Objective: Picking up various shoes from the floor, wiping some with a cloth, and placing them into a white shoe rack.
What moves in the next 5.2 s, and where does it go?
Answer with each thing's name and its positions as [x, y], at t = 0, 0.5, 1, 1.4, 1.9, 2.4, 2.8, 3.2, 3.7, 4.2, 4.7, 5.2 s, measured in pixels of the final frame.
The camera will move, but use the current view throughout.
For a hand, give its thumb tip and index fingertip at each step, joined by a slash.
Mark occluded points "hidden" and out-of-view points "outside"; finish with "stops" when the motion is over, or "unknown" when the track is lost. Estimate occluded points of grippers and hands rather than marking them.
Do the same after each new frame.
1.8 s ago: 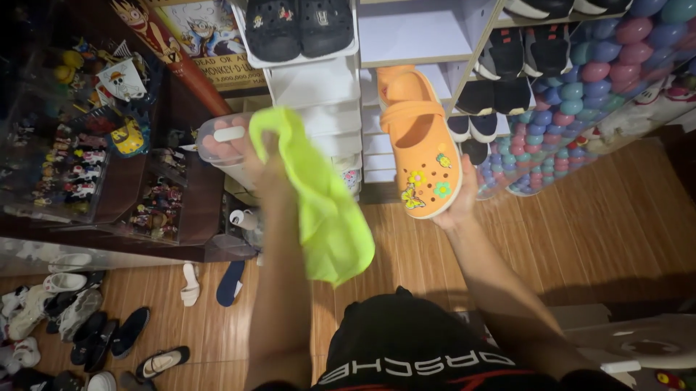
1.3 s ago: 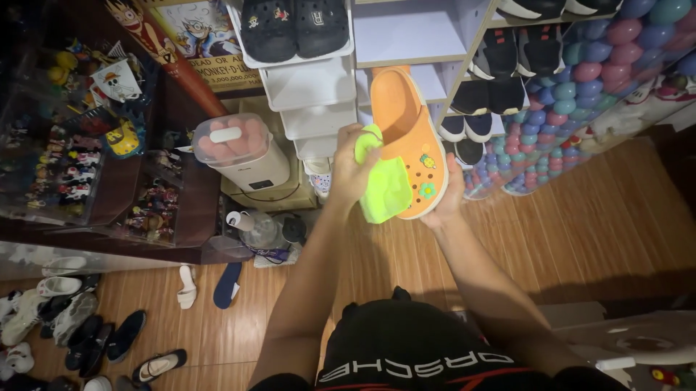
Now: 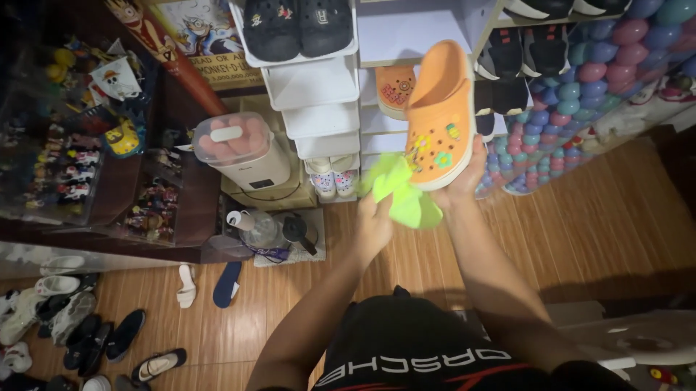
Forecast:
orange clog with flower and butterfly charms: [440, 117] [444, 122] [364, 165] [361, 206] [362, 224] [359, 207] [355, 201] [358, 199] [359, 195] [355, 193] [350, 203] [350, 203]
neon green cloth: [401, 192] [399, 206] [370, 247] [345, 262] [342, 242] [341, 228] [341, 246] [344, 247] [343, 246] [340, 234] [341, 219] [361, 205]
left hand: [390, 191]/[396, 182] [377, 196]/[391, 188] [354, 205]/[357, 195] [349, 253]/[345, 247] [338, 237]/[338, 238] [339, 228]/[337, 224] [339, 245]/[338, 238] [341, 247]/[342, 240] [339, 247]/[338, 241] [337, 239]/[336, 233] [338, 223]/[339, 218] [362, 228]/[356, 216]
right hand: [481, 136]/[441, 115] [473, 147]/[444, 124] [379, 200]/[385, 182] [365, 229]/[376, 223] [369, 233]/[371, 234] [364, 215]/[364, 218] [359, 204]/[359, 204] [361, 203]/[362, 206] [359, 196]/[357, 197] [357, 193]/[357, 191] [359, 209]/[354, 209] [376, 199]/[370, 199]

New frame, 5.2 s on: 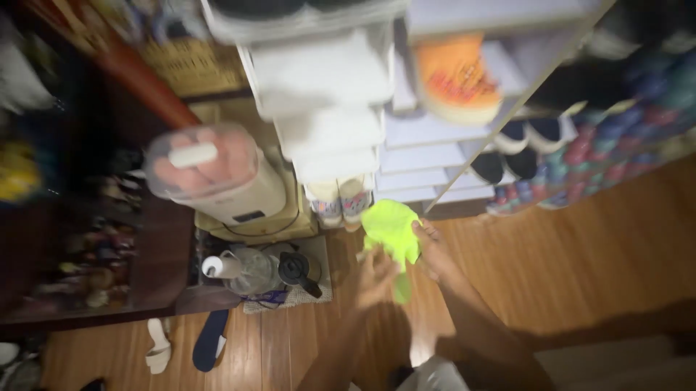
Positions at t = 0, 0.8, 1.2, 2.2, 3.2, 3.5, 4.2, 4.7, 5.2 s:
orange clog with bear and red letter charms: [457, 78] [488, 51] [539, 103] [672, 90] [694, 173] [673, 148] [695, 81] outside outside
neon green cloth: [391, 234] [443, 263] [508, 122] [565, 212] [603, 162] [558, 184] outside outside [538, 157]
left hand: [396, 267]/[383, 248] [443, 192]/[444, 175] [535, 112]/[499, 91] [564, 183]/[542, 181] [622, 152]/[583, 121] [565, 155]/[520, 145] outside outside [591, 62]/[575, 72]
right hand: [414, 225]/[405, 224] [542, 52]/[502, 64] [536, 157]/[547, 150] [690, 166]/[665, 142] outside/[660, 151] outside/[633, 158] outside outside outside

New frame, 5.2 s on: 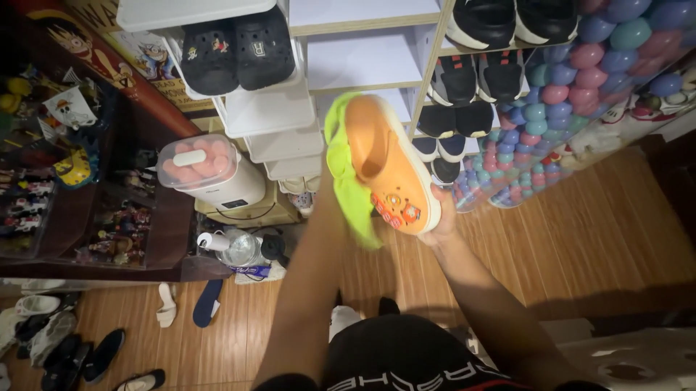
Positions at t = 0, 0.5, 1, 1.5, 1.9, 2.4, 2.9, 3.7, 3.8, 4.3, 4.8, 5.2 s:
orange clog with bear and red letter charms: [391, 165] [414, 150] [413, 137] [406, 128] [391, 137] [395, 140] [407, 143] [422, 174] [422, 202] [421, 208] [396, 210] [324, 219]
neon green cloth: [347, 174] [387, 208] [325, 247] [359, 207] [338, 176] [348, 184] [368, 200] [365, 194] [365, 144] outside [400, 20] [400, 20]
left hand: [361, 129]/[367, 131] [387, 173]/[381, 171] [386, 200]/[376, 212] [423, 180]/[418, 168] [413, 186]/[421, 174] [407, 191]/[419, 180] [378, 172]/[380, 164] [368, 163]/[360, 151] [363, 119]/[349, 94] [400, 5]/outside outside [298, 216]/[296, 203]
right hand: [435, 185]/[399, 171] [437, 171]/[417, 159] [454, 161]/[414, 144] [448, 156]/[416, 144] [436, 160]/[404, 156] [436, 163]/[406, 156] [443, 165]/[404, 152] [448, 192]/[431, 181] [446, 211]/[428, 203] [449, 218]/[429, 211] [420, 223]/[403, 215] [349, 231]/[326, 221]

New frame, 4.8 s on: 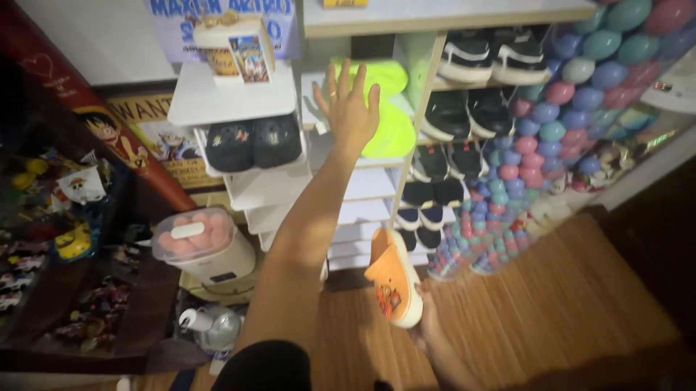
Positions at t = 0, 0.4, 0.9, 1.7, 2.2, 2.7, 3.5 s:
orange clog with bear and red letter charms: [394, 278] [326, 290] [297, 341] [324, 323] [319, 309] [318, 300] [316, 298]
left hand: [375, 90]/[362, 69] [301, 288]/[297, 277] [291, 354]/[287, 343] [319, 337]/[311, 329] [311, 331]/[306, 321] [303, 332]/[300, 325] [299, 329]/[297, 322]
right hand: [418, 287]/[401, 282] [352, 299]/[329, 292] [313, 349]/[299, 350] [331, 335]/[331, 336] [321, 315]/[320, 322] [323, 302]/[321, 304] [320, 302]/[322, 303]

